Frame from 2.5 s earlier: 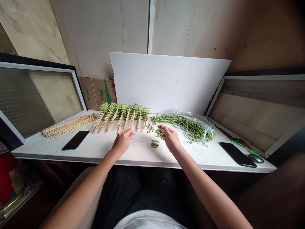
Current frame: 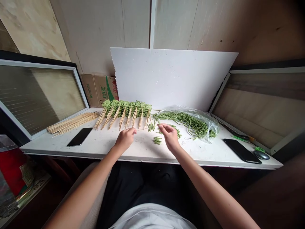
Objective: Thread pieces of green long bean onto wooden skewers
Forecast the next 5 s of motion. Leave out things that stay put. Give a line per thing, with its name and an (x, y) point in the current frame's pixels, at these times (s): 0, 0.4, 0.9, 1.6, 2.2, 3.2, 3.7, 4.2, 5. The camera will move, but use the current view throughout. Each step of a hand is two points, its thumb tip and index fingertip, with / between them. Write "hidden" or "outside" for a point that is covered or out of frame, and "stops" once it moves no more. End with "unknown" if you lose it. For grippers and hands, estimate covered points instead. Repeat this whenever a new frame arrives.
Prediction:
green bean piece: hidden hidden hidden hidden (160, 128) (167, 121) (166, 121) stops
right hand: (160, 126)/(159, 128) (158, 127)/(157, 129) (157, 127)/(157, 127) (159, 126)/(159, 126) (161, 128)/(159, 128) (170, 120)/(166, 120) (168, 121)/(166, 120) stops

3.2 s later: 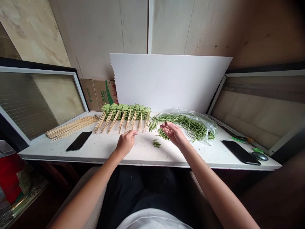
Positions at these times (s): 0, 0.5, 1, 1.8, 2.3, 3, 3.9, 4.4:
green bean piece: (165, 124) (165, 124) (165, 124) (163, 124) (164, 123) (159, 126) (154, 126) (155, 126)
green bean piece: hidden hidden hidden hidden hidden hidden (157, 135) (162, 126)
right hand: (168, 123)/(165, 123) (166, 124)/(164, 123) (166, 124)/(164, 124) (165, 124)/(163, 124) (164, 124)/(164, 123) (160, 127)/(160, 126) (157, 135)/(158, 136) (165, 124)/(162, 125)

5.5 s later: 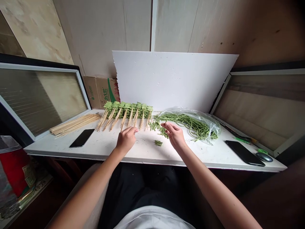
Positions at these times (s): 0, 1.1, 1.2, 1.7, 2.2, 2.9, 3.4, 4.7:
green bean piece: (165, 124) (160, 127) (160, 127) (160, 128) (159, 126) (155, 124) (156, 122) (159, 124)
green bean piece: hidden hidden hidden hidden hidden (157, 140) (160, 132) (166, 124)
right hand: (166, 123)/(165, 123) (162, 126)/(161, 124) (161, 126)/(161, 125) (162, 125)/(161, 125) (160, 129)/(160, 128) (158, 140)/(160, 139) (160, 133)/(161, 133) (167, 122)/(164, 123)

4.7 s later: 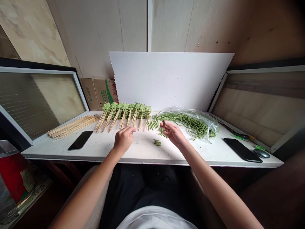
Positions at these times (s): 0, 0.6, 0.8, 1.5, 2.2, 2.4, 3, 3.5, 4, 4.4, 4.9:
green bean piece: (164, 123) (162, 124) (162, 124) (163, 124) (157, 119) (156, 120) (157, 121) (159, 124) (160, 124) (159, 124) hidden
green bean piece: hidden hidden hidden hidden hidden (156, 139) (160, 126) (165, 123) stops
right hand: (166, 122)/(163, 123) (164, 123)/(161, 124) (164, 124)/(161, 123) (164, 123)/(163, 124) (162, 126)/(159, 126) (156, 138)/(157, 138) (162, 126)/(161, 126) (167, 122)/(165, 122) stops

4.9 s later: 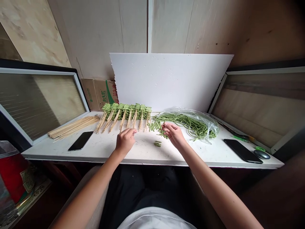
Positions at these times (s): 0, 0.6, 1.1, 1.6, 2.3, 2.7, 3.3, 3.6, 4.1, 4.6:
green bean piece: (164, 125) (161, 127) (161, 127) (161, 126) (158, 121) (158, 122) (160, 124) (160, 124) hidden hidden
green bean piece: hidden hidden hidden hidden hidden (157, 142) (165, 125) stops
right hand: (165, 123)/(164, 124) (163, 125)/(162, 127) (162, 125)/(162, 127) (161, 125)/(161, 127) (164, 126)/(160, 130) (159, 141)/(158, 141) (167, 123)/(165, 123) (166, 123)/(164, 124) (166, 124)/(165, 125) (164, 126)/(163, 127)

